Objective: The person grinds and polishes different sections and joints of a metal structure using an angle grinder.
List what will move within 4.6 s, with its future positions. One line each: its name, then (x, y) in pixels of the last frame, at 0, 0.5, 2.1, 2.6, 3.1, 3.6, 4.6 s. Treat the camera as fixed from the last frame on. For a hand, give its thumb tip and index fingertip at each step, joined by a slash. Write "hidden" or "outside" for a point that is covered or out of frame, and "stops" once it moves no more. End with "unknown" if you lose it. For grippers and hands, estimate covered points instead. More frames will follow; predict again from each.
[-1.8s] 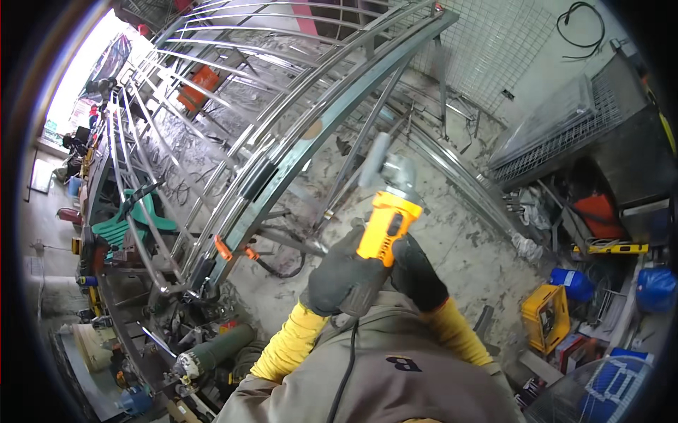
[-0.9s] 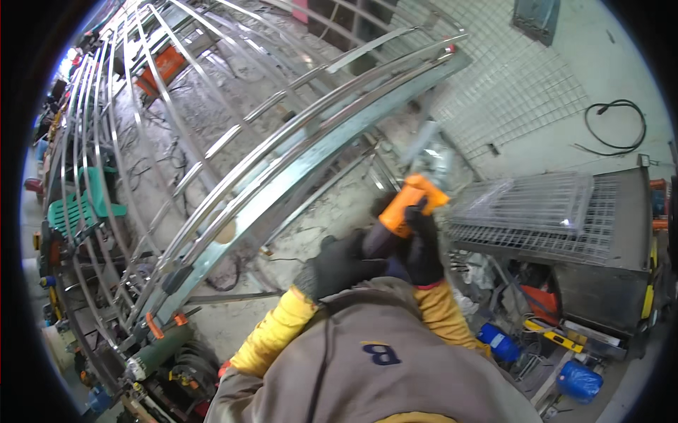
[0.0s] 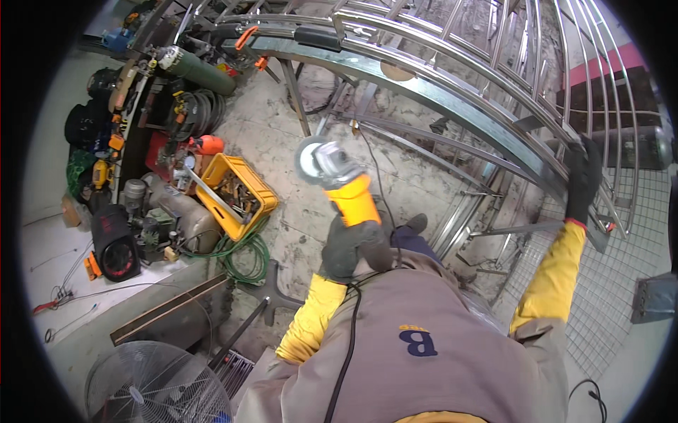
orange angle grinder: (353, 201) (330, 220) (421, 213) (540, 264) (553, 249) (554, 261) (573, 235)
left hand: (369, 225)/(372, 206) (328, 231)/(348, 228) (415, 241)/(423, 225) (493, 277)/(498, 252) (519, 272)/(516, 249) (532, 271)/(532, 250) (561, 254)/(562, 218)
right hand: (582, 146)/(581, 136) (570, 120)/(563, 131) (442, 253)/(450, 236) (542, 269)/(544, 252) (559, 251)/(556, 236) (554, 271)/(552, 258) (582, 240)/(577, 221)

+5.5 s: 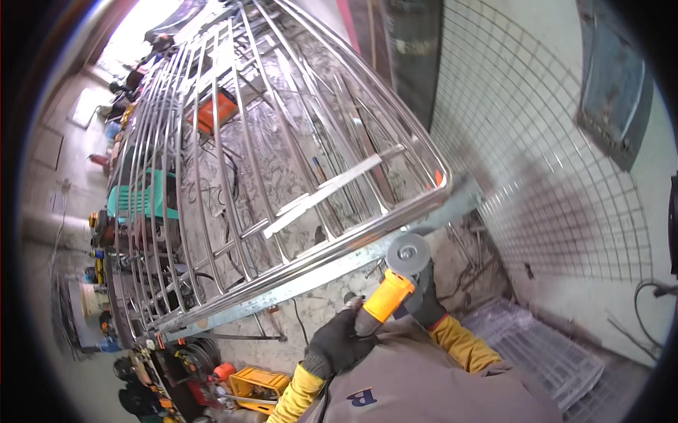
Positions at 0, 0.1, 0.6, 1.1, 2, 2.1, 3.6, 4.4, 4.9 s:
orange angle grinder: (388, 295) (384, 298) (390, 290) (389, 290) (395, 277) (391, 278) (373, 307) (383, 281) (394, 288)
left hand: (375, 340)/(360, 306) (381, 336)/(369, 298) (380, 328)/(372, 301) (378, 328)/(372, 307) (383, 313)/(376, 293) (377, 315)/(373, 295) (358, 340)/(353, 311) (363, 333)/(353, 292) (383, 329)/(371, 296)
right hand: (395, 279)/(402, 253) (400, 276)/(402, 254) (402, 271)/(406, 246) (420, 250)/(391, 255) (387, 288)/(414, 230) (387, 287)/(409, 233) (384, 292)/(386, 264) (388, 284)/(407, 238) (403, 269)/(415, 242)

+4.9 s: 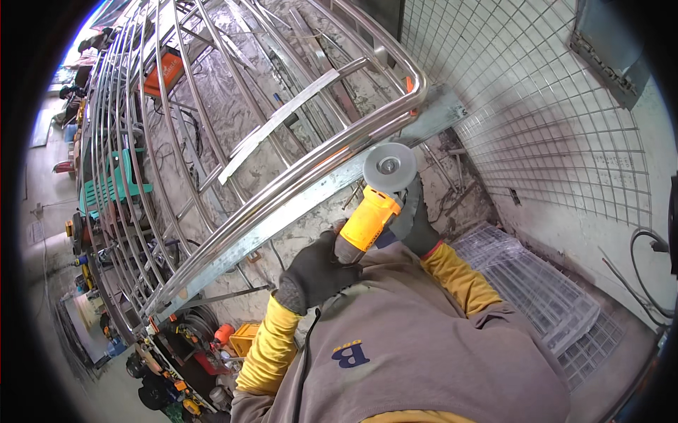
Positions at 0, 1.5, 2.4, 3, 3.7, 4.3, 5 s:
orange angle grinder: (370, 219) (362, 211) (358, 215) (348, 229) (365, 210) (365, 209) (324, 261)
left hand: (362, 269)/(345, 232) (356, 262)/(338, 233) (353, 265)/(337, 238) (342, 281)/(323, 249) (362, 262)/(338, 232) (361, 260)/(337, 234) (322, 306)/(306, 272)
right hand: (379, 198)/(390, 166) (399, 163)/(372, 166) (391, 171)/(375, 169) (386, 184)/(362, 184) (395, 172)/(382, 165) (397, 163)/(372, 162) (347, 229)/(336, 220)

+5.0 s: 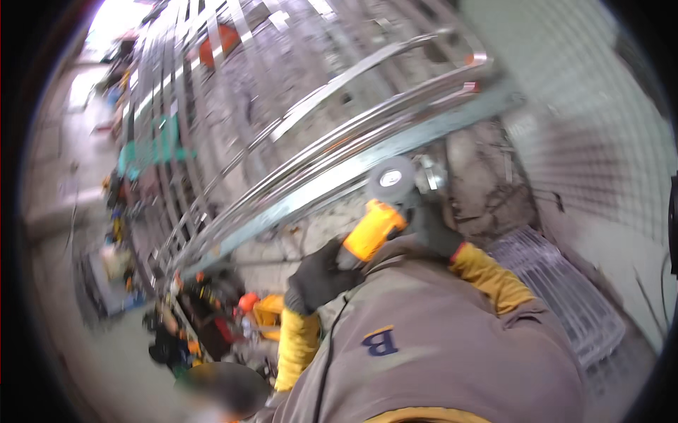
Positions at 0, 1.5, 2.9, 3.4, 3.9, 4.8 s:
orange angle grinder: (372, 228) (330, 262) (429, 214) (448, 208) (489, 162) (501, 128)
left hand: (363, 275)/(351, 239) (329, 289)/(328, 264) (430, 243)/(433, 214) (468, 238)/(457, 199) (522, 181)/(497, 159) (533, 131)/(501, 109)
right hand: (400, 198)/(389, 189) (347, 258)/(346, 239) (435, 228)/(449, 202) (486, 215)/(489, 166) (518, 126)/(475, 46) (504, 136)/(448, 47)

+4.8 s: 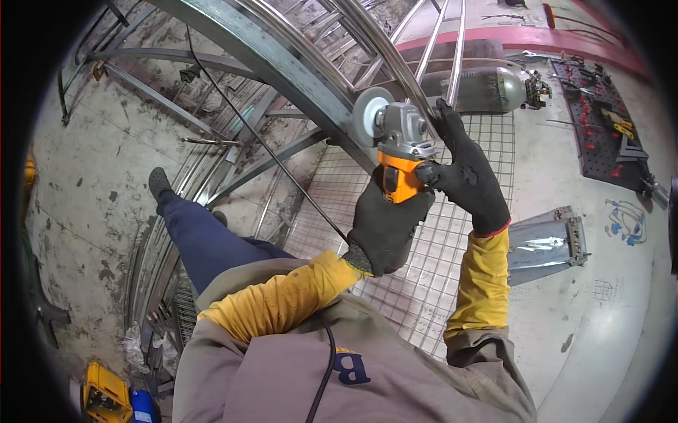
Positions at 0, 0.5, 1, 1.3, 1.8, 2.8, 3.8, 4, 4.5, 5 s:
orange angle grinder: (402, 172) (419, 170) (415, 167) (411, 164) (408, 159) (397, 180) (398, 171) (395, 168) (394, 173) (406, 181)
left hand: (428, 197)/(413, 165) (449, 194)/(433, 162) (447, 194)/(432, 166) (447, 187)/(430, 159) (440, 184)/(429, 164) (424, 204)/(412, 181) (422, 200)/(412, 172) (417, 197)/(410, 173) (413, 200)/(409, 179) (420, 213)/(413, 187)
right hand: (415, 174)/(441, 104) (434, 168)/(449, 101) (432, 164)/(448, 97) (429, 163)/(445, 97) (424, 157)/(442, 94) (421, 188)/(440, 99) (418, 167)/(441, 102) (416, 169)/(444, 103) (415, 175)/(442, 102) (430, 169)/(445, 100)

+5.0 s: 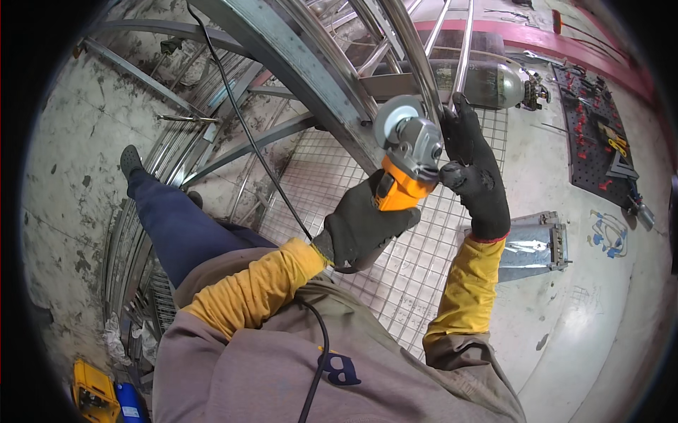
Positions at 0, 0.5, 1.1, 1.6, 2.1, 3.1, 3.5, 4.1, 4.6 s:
orange angle grinder: (405, 182) (413, 176) (419, 160) (416, 168) (413, 187) (360, 176) (361, 174) (367, 175) (386, 182)
left hand: (416, 216)/(409, 186) (435, 208)/(420, 182) (445, 196)/(429, 168) (435, 203)/(422, 172) (426, 227)/(416, 198) (373, 197)/(367, 193) (372, 198)/(368, 187) (379, 201)/(372, 189) (391, 210)/(389, 191)
right hand: (439, 178)/(456, 98) (438, 171)/(451, 102) (455, 154)/(452, 101) (447, 171)/(444, 103) (450, 182)/(443, 106) (372, 175)/(438, 102) (370, 171)/(434, 105) (373, 176)/(434, 106) (394, 188)/(445, 110)

